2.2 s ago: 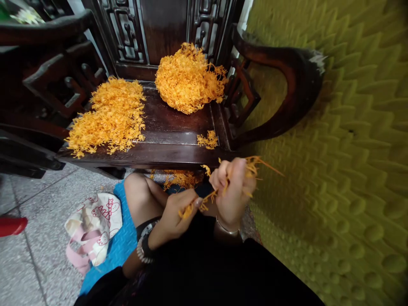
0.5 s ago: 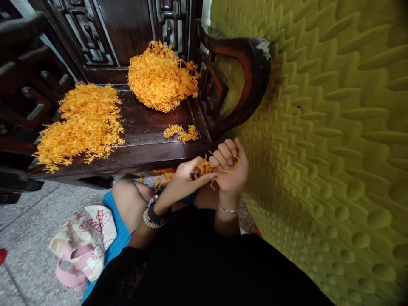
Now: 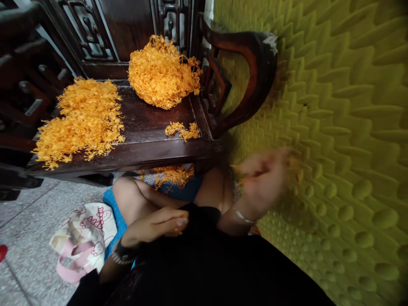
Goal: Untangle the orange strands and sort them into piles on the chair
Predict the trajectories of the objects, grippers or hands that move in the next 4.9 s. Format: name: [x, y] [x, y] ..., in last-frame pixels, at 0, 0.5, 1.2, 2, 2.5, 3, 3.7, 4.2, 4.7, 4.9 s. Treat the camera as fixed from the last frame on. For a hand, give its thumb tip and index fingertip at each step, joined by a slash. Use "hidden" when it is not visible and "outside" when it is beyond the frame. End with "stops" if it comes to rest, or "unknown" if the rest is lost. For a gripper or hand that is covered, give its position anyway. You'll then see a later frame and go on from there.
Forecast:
thin orange plastic sprig: [265, 172] [208, 177] [181, 194] hidden hidden hidden hidden hidden hidden hidden
branching orange strand with florets: hidden hidden hidden hidden hidden [186, 178] [195, 175] [208, 173] [240, 166] [231, 164]
tangled clump of orange strands: [172, 176] [172, 176] [172, 176] [175, 176] [175, 173] [172, 177] [155, 177] [164, 176] [173, 176] [175, 172]
left hand: [186, 213]/[179, 226] [181, 134]/[177, 124] [181, 219]/[179, 189] [171, 184]/[166, 172] [172, 161]/[171, 158] [169, 181]/[171, 180] [130, 170]/[130, 170] unknown
right hand: [285, 147]/[268, 178] [185, 188]/[190, 188] [168, 199]/[174, 199] unknown

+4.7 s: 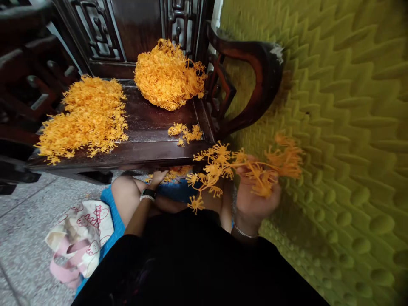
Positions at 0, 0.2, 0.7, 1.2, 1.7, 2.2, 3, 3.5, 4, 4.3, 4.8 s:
branching orange strand with florets: [242, 168] [233, 166] [208, 190] [222, 191] [215, 184] [247, 191] [242, 189] [216, 190] [191, 191] [201, 207] [197, 201]
small bunch of orange florets: hidden hidden hidden hidden hidden hidden hidden hidden hidden [63, 154] [174, 169]
left hand: [171, 169]/[168, 167] [177, 173]/[174, 172] [193, 190]/[196, 176] [184, 187]/[185, 202] [201, 212]/[201, 184] [184, 196]/[186, 188] [181, 139]/[179, 134] [186, 135]/[189, 131] [158, 147]/[168, 161] [58, 145]/[86, 153] [172, 160]/[176, 161]
right hand: [274, 174]/[258, 172] [259, 165]/[246, 166] [230, 153]/[221, 173] [261, 158]/[242, 179] [238, 147]/[229, 167] [280, 171]/[266, 188] [272, 176]/[257, 189] [229, 185]/[217, 179] [189, 205]/[194, 210] [205, 216]/[208, 219] [212, 184]/[212, 196]

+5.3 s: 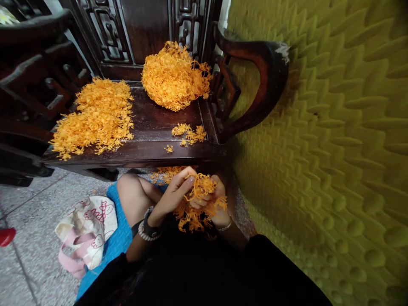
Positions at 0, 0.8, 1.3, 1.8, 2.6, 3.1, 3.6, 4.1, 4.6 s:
branching orange strand with florets: [200, 200] [196, 200] [208, 202] [201, 205] [204, 204] [220, 211] [203, 208] [198, 206] [198, 199]
left hand: [194, 177]/[195, 185] [168, 161]/[165, 172] [92, 161]/[99, 170] [200, 179]/[207, 184] [185, 177]/[181, 182] unknown
right hand: [209, 177]/[211, 191] [201, 184]/[213, 197] [212, 189]/[220, 202] unknown

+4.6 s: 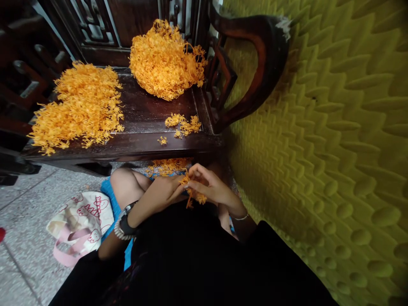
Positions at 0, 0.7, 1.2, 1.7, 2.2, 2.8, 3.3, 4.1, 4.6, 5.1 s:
branching orange strand with florets: [194, 190] [189, 195] [217, 179] [211, 173] [205, 183] [193, 179] [187, 188] [192, 200] [181, 186] [177, 183]
small bunch of orange florets: hidden hidden [136, 167] [175, 122] [164, 124] stops
left hand: [188, 185]/[188, 188] [175, 184]/[165, 202] [134, 157]/[137, 175] [180, 123]/[175, 114] [217, 184]/[220, 165] [173, 169]/[169, 151] [157, 169]/[153, 169] [183, 201]/[171, 165] [172, 180]/[175, 178] [91, 164]/[104, 168]
right hand: [187, 186]/[187, 178] [182, 181]/[193, 193] [236, 150]/[234, 168] [231, 145]/[221, 151] [234, 148]/[227, 139] [234, 161]/[225, 146] [212, 180]/[209, 157] [203, 190]/[200, 172] [180, 183]/[178, 168] [185, 185]/[185, 172]

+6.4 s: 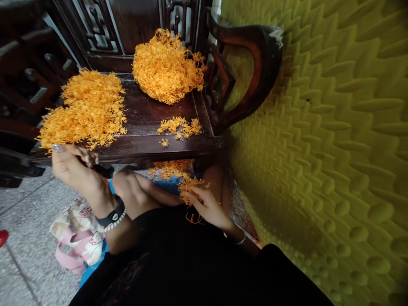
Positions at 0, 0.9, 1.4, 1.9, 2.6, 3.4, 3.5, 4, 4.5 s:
branching orange strand with florets: [192, 194] [185, 201] [181, 169] [181, 188] [192, 173] [188, 185] [186, 187] [198, 155] [186, 180]
handful of orange florets: hidden [42, 154] hidden hidden hidden hidden hidden [106, 195] hidden
left hand: [70, 145]/[93, 154] [44, 150]/[64, 142] [187, 189]/[183, 187] [177, 209]/[165, 220] [176, 174]/[180, 172] [176, 197]/[173, 199] [177, 197]/[175, 199] [76, 181]/[100, 198] [183, 162]/[187, 163]
right hand: [184, 193]/[178, 193] [180, 200]/[174, 193] [184, 176]/[177, 179] [185, 188]/[190, 200] [199, 169]/[195, 178] [197, 175]/[206, 188] [200, 173]/[207, 187] [239, 140]/[236, 160] [208, 166]/[205, 185]

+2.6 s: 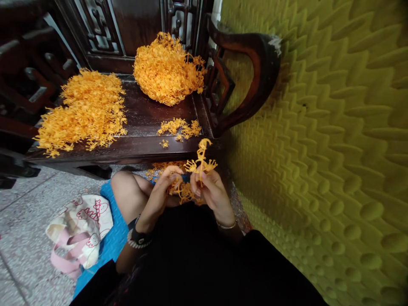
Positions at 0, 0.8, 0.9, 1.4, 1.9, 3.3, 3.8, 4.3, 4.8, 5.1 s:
branching orange strand with florets: [193, 174] [189, 186] [187, 188] [199, 156] [187, 181] [256, 164] [198, 193] [189, 211] [206, 195] [192, 176]
handful of orange florets: hidden hidden hidden [109, 196] hidden hidden hidden [161, 201] [63, 183] [159, 174]
left hand: [176, 175]/[180, 173] [177, 198]/[174, 199] [178, 198]/[176, 200] [81, 181]/[102, 199] [184, 163]/[188, 164] unknown
right hand: [200, 171]/[196, 179] [198, 176]/[207, 189] [201, 174]/[208, 188] [238, 142]/[236, 162] [209, 167]/[206, 187] [265, 168]/[260, 187] [213, 216]/[226, 210] [208, 222]/[224, 210] [231, 204]/[233, 203] [210, 205]/[222, 203]

